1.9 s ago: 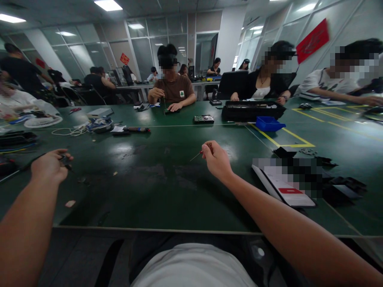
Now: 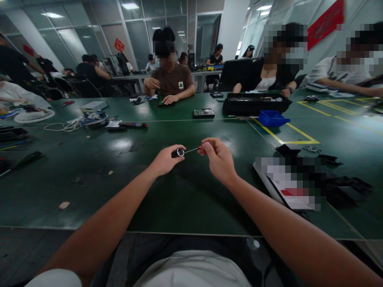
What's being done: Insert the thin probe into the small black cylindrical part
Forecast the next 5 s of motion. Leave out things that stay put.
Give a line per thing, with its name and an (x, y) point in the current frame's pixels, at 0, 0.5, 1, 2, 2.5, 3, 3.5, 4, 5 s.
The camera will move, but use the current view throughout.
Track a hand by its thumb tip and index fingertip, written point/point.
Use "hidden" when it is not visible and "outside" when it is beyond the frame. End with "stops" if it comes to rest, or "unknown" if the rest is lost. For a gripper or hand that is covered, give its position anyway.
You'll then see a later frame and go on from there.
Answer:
thin metal probe with red handle: (195, 149) (196, 150) (196, 151) (198, 148) (196, 149) (195, 151) (199, 149) (202, 145) (203, 143)
left hand: (183, 158)/(186, 149) (185, 160)/(187, 152) (186, 161)/(187, 153) (186, 160)/(188, 150) (186, 160)/(187, 150) (186, 161)/(187, 152) (185, 158)/(187, 149) (184, 158)/(184, 150) (180, 160)/(181, 157)
right hand: (205, 142)/(202, 143) (204, 143)/(201, 145) (202, 144)/(200, 148) (207, 139)/(205, 144) (203, 141)/(201, 145) (205, 143)/(201, 145) (211, 142)/(208, 146) (216, 136)/(213, 140) (218, 135)/(215, 139)

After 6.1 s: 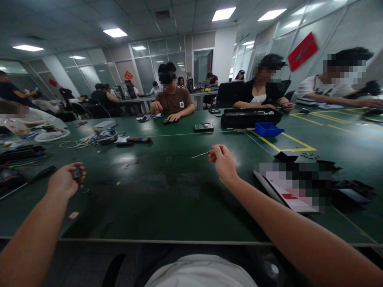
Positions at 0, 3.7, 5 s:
small black cylindrical part with silver rim: (77, 174) hidden (62, 180)

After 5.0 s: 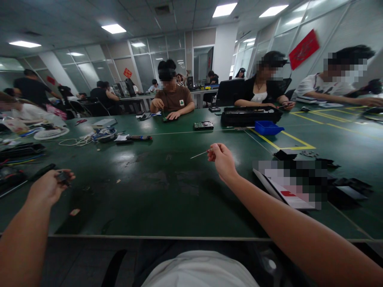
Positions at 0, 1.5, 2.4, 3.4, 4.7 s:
small black cylindrical part with silver rim: (63, 178) (184, 164) stops
left hand: (65, 178)/(69, 171) (188, 168)/(189, 163) (186, 167)/(188, 161) stops
right hand: (213, 144)/(210, 148) (204, 148)/(203, 151) (201, 154)/(200, 157) (208, 147)/(205, 154) (204, 149)/(202, 152)

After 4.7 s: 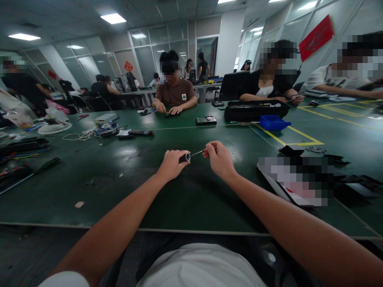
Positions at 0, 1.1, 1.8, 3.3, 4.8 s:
small black cylindrical part with silver rim: (185, 158) (185, 159) (184, 155) (192, 163) (80, 166)
left hand: (189, 162)/(190, 154) (189, 163)/(189, 155) (189, 159)/(189, 152) (196, 166)/(195, 165) (82, 162)/(82, 156)
right hand: (207, 144)/(205, 147) (211, 142)/(208, 146) (213, 141)/(211, 146) (214, 140)/(212, 145) (211, 141)/(209, 146)

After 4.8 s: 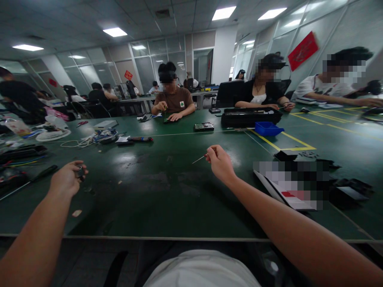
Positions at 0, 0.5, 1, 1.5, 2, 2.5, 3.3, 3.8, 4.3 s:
small black cylindrical part with silver rim: (80, 173) (78, 175) (75, 176) (73, 177) (73, 176) (75, 175) (178, 158) (187, 165) (186, 163)
right hand: (209, 148)/(207, 152) (208, 148)/(206, 153) (208, 148)/(206, 153) (208, 148)/(206, 153) (208, 148)/(206, 153) (208, 148)/(206, 153) (202, 152)/(203, 158) stops

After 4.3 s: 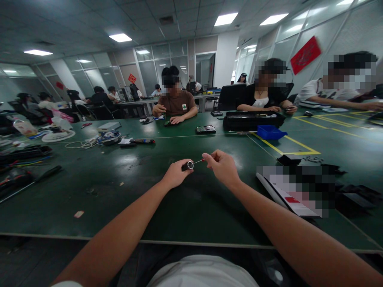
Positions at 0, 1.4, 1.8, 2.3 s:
right hand: (204, 154)/(207, 160) (214, 150)/(211, 155) (208, 152)/(207, 156) (209, 153)/(207, 156)

